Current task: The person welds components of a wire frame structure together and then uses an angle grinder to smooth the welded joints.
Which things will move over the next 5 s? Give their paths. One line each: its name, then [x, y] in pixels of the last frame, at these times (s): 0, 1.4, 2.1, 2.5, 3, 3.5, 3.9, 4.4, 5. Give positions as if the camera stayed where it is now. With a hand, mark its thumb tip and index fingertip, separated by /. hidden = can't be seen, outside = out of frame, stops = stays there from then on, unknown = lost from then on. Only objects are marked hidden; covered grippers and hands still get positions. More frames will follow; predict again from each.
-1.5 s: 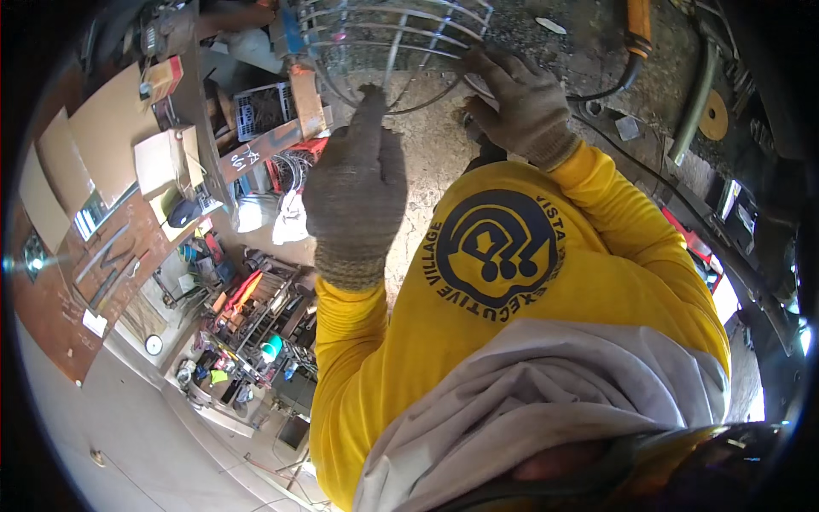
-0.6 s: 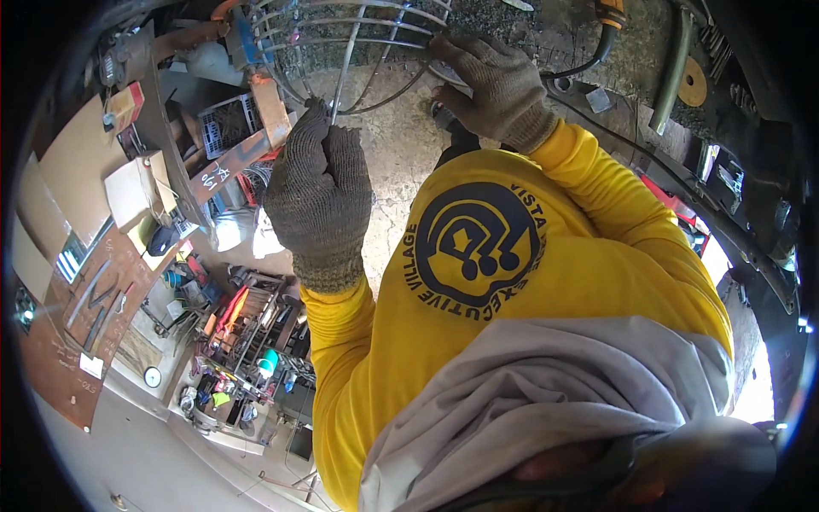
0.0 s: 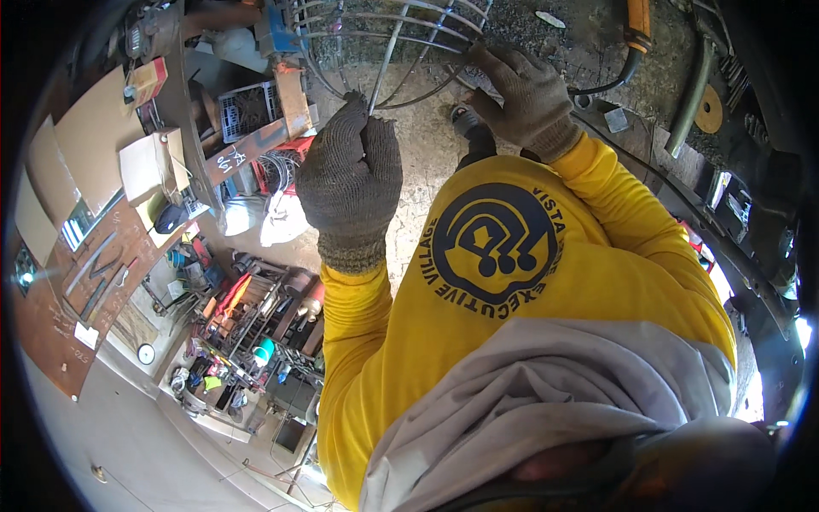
welding electrode holder: hidden [734, 222] [776, 264] [661, 101] [549, 69] [520, 81] [522, 91] [531, 87] [520, 87]
thin straight metal rod: [386, 59] [384, 58] [385, 56] [378, 61] [370, 58] [367, 65] stops
left hand: [377, 121]/[357, 102] [376, 112]/[358, 98] [378, 113]/[364, 98] [372, 106]/[361, 99] [359, 113]/[343, 103] [357, 114]/[342, 107] [349, 114]/[337, 106] [361, 115]/[346, 109] [358, 112]/[346, 104]
right hand: [477, 94]/[468, 52] [735, 238]/[731, 236] [757, 271]/[761, 266] [640, 161]/[634, 120] [558, 134]/[543, 94] [520, 132]/[519, 90] [513, 133]/[514, 84] [526, 134]/[517, 92] [518, 134]/[520, 82]

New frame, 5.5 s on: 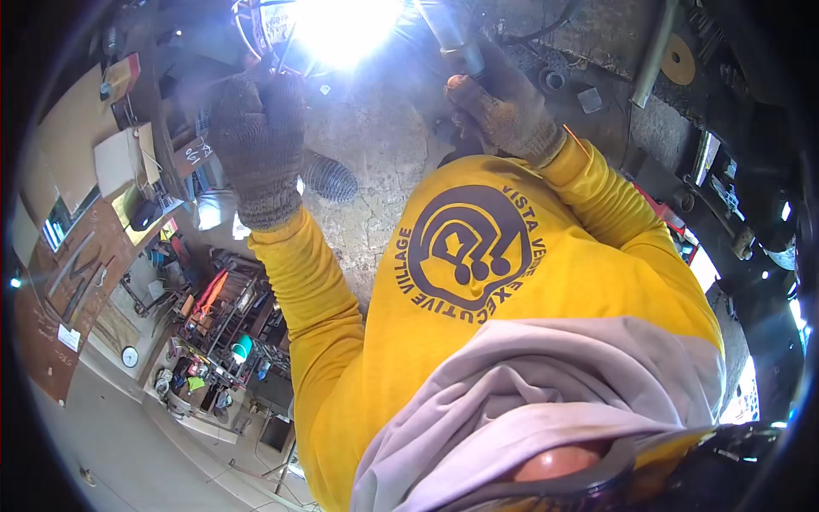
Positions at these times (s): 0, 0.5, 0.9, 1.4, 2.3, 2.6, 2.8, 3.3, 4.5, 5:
left hand: [273, 84]/[264, 87] [291, 81]/[274, 76] [291, 81]/[275, 66] [281, 89]/[267, 78] [294, 80]/[280, 75] [291, 77]/[277, 65] [293, 78]/[277, 64] [287, 90]/[264, 79] [294, 76]/[280, 62] [287, 84]/[269, 79]
right hand: [454, 85]/[446, 43] [458, 92]/[459, 49] [457, 84]/[463, 35] [446, 92]/[442, 53] [459, 84]/[478, 15] [450, 88]/[454, 43] [449, 89]/[458, 33] [451, 103]/[438, 85] [445, 92]/[460, 36] [446, 102]/[441, 67]

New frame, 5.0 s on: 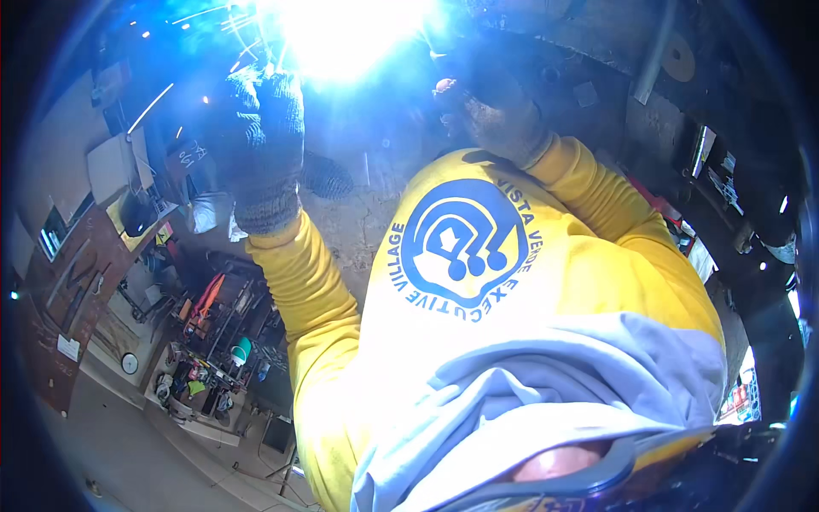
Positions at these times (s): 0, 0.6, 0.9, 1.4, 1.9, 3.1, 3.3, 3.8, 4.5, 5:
welding electrode holder: [451, 41] [459, 41] [445, 43] [439, 42] [446, 40] [293, 156] [301, 169] [321, 166] [305, 162] [308, 149]
thin straight metal rod: [290, 34] [291, 34] [288, 35] [286, 35] [287, 37] [289, 81] [294, 93] [335, 60] [433, 20] [399, 8]
left hand: [277, 84]/[258, 79] [287, 80]/[274, 68] [285, 77]/[269, 64] [280, 77]/[265, 71] [276, 82]/[262, 70] [338, 158]/[329, 128] [328, 169]/[322, 134] [368, 199]/[349, 148] [337, 189]/[332, 144] [337, 178]/[335, 140]
right hand: [441, 97]/[434, 62] [451, 92]/[469, 16] [441, 89]/[456, 21] [434, 89]/[441, 36] [441, 95]/[445, 46] [344, 220]/[318, 139] [348, 220]/[326, 160] [334, 94]/[332, 92] [469, 61]/[459, 41] [423, 46]/[420, 48]

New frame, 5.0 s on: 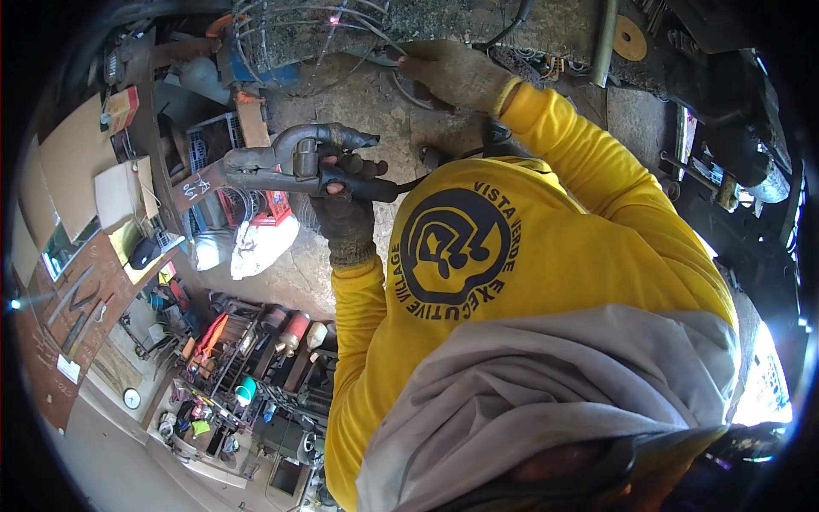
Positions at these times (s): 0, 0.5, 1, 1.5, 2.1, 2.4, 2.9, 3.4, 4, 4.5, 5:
welding electrode holder: [305, 164] [304, 163] [308, 158] [303, 155] [287, 175] [248, 192] [208, 187] [191, 156] [267, 40] [330, 42] [290, 44]
thin straight metal rod: [380, 35] [375, 39] [367, 35] [372, 58] [296, 96] [246, 126] [191, 156] [319, 31] [303, 36] [278, 33] [269, 35]
left hand: [331, 187]/[329, 157] [332, 186]/[331, 158] [330, 183]/[333, 153] [332, 176]/[329, 148] [305, 201]/[312, 162] [264, 214]/[272, 171] [229, 178]/[236, 149] [208, 140]/[204, 132] [269, 38]/[286, 29] [334, 35]/[357, 47] [282, 51]/[313, 38]
right hand: [402, 66]/[401, 70] [379, 70]/[377, 66] [357, 75]/[358, 74] [398, 94]/[389, 83] [336, 126]/[336, 132] [281, 160]/[282, 151] [216, 185]/[218, 163] [341, 90]/[349, 61] [301, 85]/[324, 67] [275, 71]/[293, 56] [272, 82]/[280, 53]

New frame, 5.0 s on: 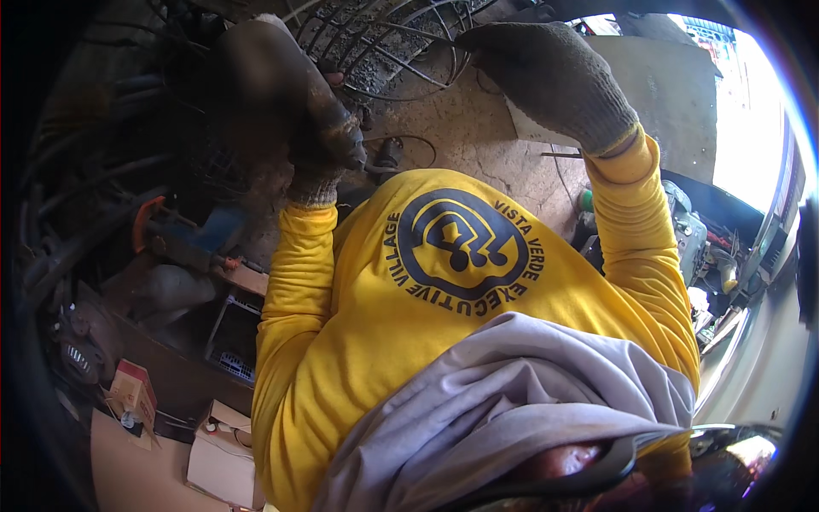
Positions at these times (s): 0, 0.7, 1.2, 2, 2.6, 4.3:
welding electrode holder: [320, 102] [314, 90] [320, 86] [252, 131] [239, 138] [348, 94]
thin straight metal rod: [415, 33] [406, 40] [422, 38] [440, 60] [423, 49] [515, 72]
left hand: [326, 108]/[334, 84] [336, 118]/[341, 95] [343, 105]/[346, 81] [285, 151]/[290, 138] [267, 160]/[267, 134] [321, 120]/[352, 111]
right hand: [495, 60]/[461, 39] [470, 70]/[456, 55] [478, 67]/[467, 51] [486, 65]/[475, 51] [476, 53]/[465, 42] [554, 116]/[548, 99]

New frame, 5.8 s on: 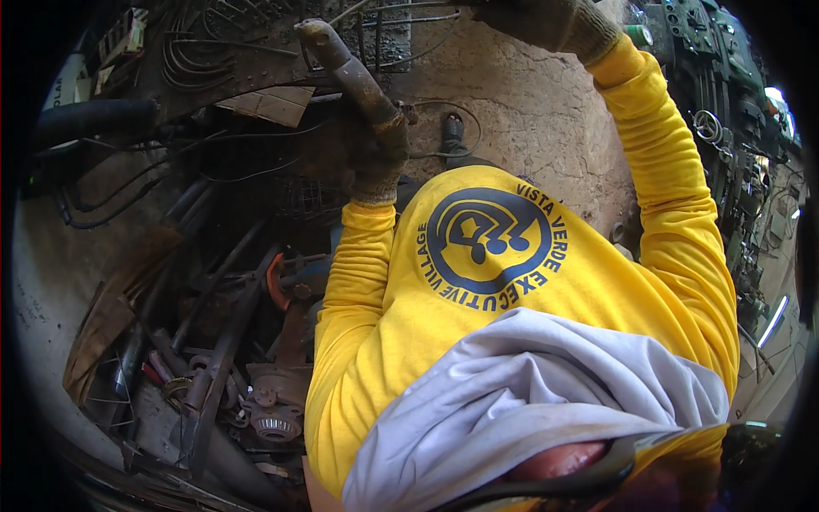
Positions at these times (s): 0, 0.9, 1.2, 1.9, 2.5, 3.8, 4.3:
welding electrode holder: [353, 77] [323, 87] [336, 75] [315, 106] [340, 107] [357, 96] [357, 97]
thin straight metal rod: [409, 6] [383, 28] [391, 26] [390, 26] [403, 26] [413, 26] [434, 24]
left hand: [353, 123]/[377, 99] [331, 123]/[347, 103] [349, 117]/[359, 105] [373, 125]/[338, 110] [378, 133]/[344, 118] [389, 123]/[370, 109] [371, 129]/[365, 125]
right hand: [484, 11]/[467, 0] [451, 8]/[431, 1] [460, 11]/[443, 2] [459, 15]/[442, 6] [474, 19]/[455, 8] [481, 19]/[459, 9] [486, 18]/[501, 28]

